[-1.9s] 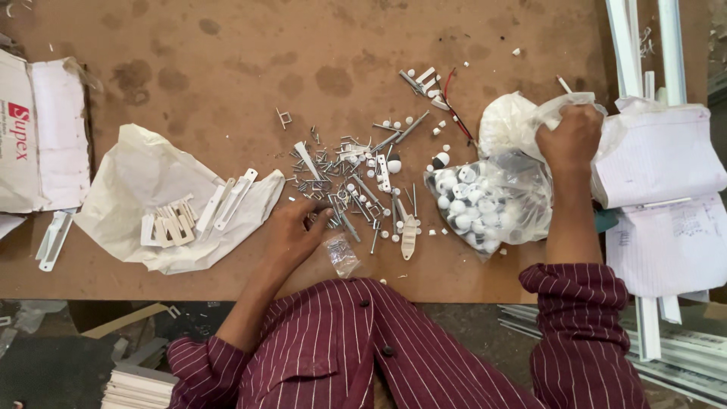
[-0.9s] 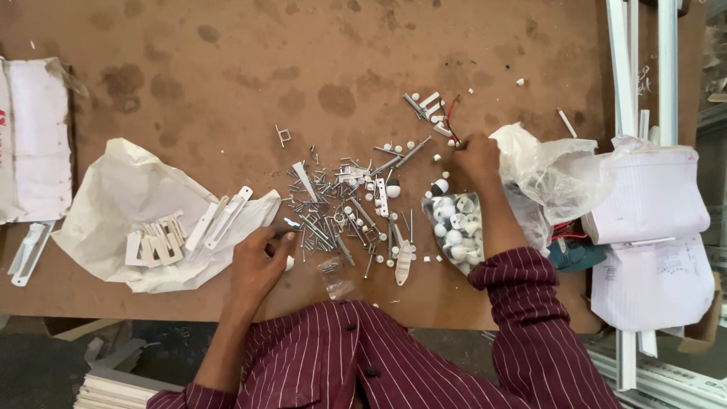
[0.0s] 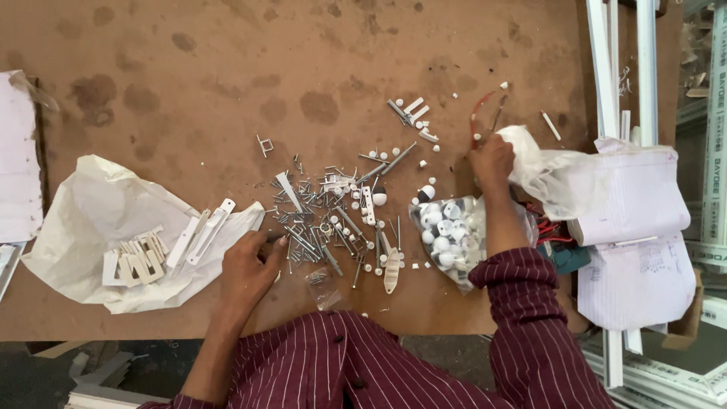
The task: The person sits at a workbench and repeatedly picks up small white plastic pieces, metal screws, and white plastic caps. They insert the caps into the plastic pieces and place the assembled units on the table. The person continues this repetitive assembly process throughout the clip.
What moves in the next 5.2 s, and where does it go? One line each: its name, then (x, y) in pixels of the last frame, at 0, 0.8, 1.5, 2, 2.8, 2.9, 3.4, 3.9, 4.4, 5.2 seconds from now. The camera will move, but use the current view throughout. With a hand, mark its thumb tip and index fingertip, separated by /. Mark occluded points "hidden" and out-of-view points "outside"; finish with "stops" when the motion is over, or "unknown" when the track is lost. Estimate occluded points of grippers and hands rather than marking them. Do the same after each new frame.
bunch of small white caps: hidden hidden (505, 140) hidden hidden hidden hidden (445, 155) hidden hidden
left hand: (284, 242)/(277, 236) (283, 235)/(276, 231) (285, 238)/(273, 235) (280, 238)/(273, 232) (276, 239)/(273, 234) (276, 240)/(273, 235) (281, 240)/(276, 235) (282, 239)/(278, 234) (274, 239)/(271, 233) (270, 235)/(267, 231)
right hand: (476, 148)/(487, 146) (486, 141)/(485, 129) (499, 140)/(507, 134) (494, 138)/(503, 136) (424, 119)/(426, 116) (419, 124)/(425, 119) (420, 144)/(422, 136) (451, 153)/(450, 147) (432, 101)/(431, 114) (407, 109)/(414, 108)

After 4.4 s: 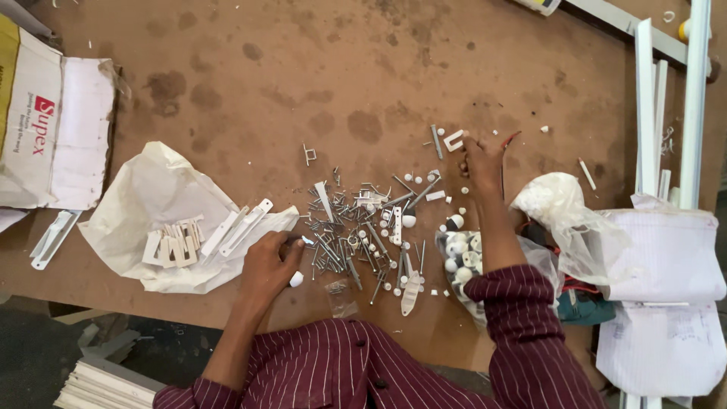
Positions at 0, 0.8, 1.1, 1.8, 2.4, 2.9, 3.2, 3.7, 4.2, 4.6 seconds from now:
bunch of small white caps: hidden hidden (468, 172) (463, 191) (459, 208) hidden hidden hidden (434, 195) (450, 203)
left hand: (302, 244)/(298, 238) (297, 240)/(294, 235) (300, 243)/(297, 238) (298, 248)/(293, 242) (297, 249)/(292, 243) (293, 252)/(288, 246) (287, 257)/(283, 250) (289, 256)/(286, 250) (290, 257)/(284, 250) (280, 259)/(277, 253)
right hand: (464, 136)/(461, 149) (438, 142)/(444, 142) (477, 154)/(476, 163) (422, 182)/(433, 180) (470, 193)/(460, 200) (413, 185)/(422, 173) (409, 180)/(421, 172) (414, 184)/(424, 181) (439, 166)/(430, 186) (402, 184)/(407, 173)

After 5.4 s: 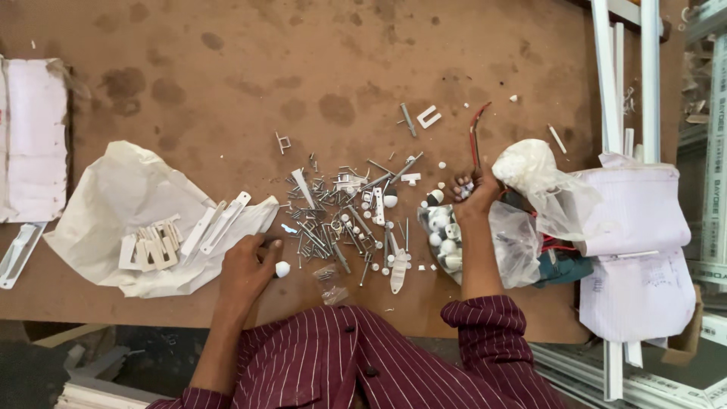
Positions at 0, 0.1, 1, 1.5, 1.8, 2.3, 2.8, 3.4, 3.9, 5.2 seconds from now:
bunch of small white caps: (465, 190) (465, 190) (473, 189) (477, 188) hidden hidden hidden hidden hidden (567, 222)
right hand: (482, 158)/(471, 177) (471, 156)/(464, 174) (446, 161)/(454, 160) (492, 162)/(476, 181) (441, 165)/(456, 179) (451, 163)/(449, 175) (429, 162)/(432, 178) (407, 175)/(426, 171) (409, 177)/(414, 172) (580, 204)/(571, 207)

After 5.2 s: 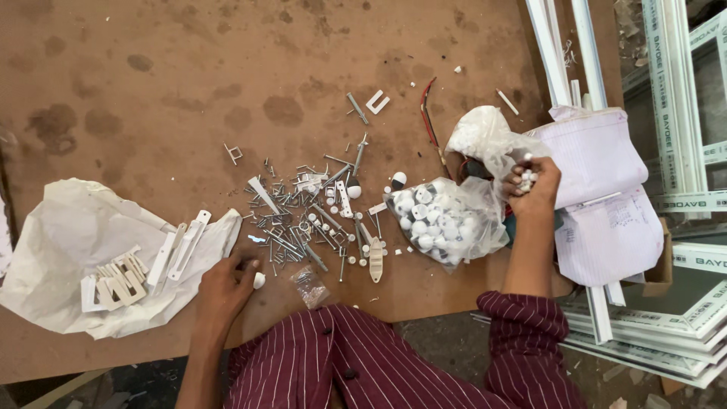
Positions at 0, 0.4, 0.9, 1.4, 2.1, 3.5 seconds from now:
bunch of small white caps: (526, 180) (509, 161) hidden hidden hidden hidden
left hand: (256, 264)/(248, 256) (254, 265)/(246, 260) (255, 264)/(250, 260) (246, 272)/(239, 265) (251, 270)/(245, 262) (306, 250)/(303, 242)
right hand: (535, 159)/(527, 164) (512, 155)/(520, 148) (434, 160)/(432, 154) (387, 188)/(386, 183) (403, 221)/(394, 214) (384, 249)/(396, 247)

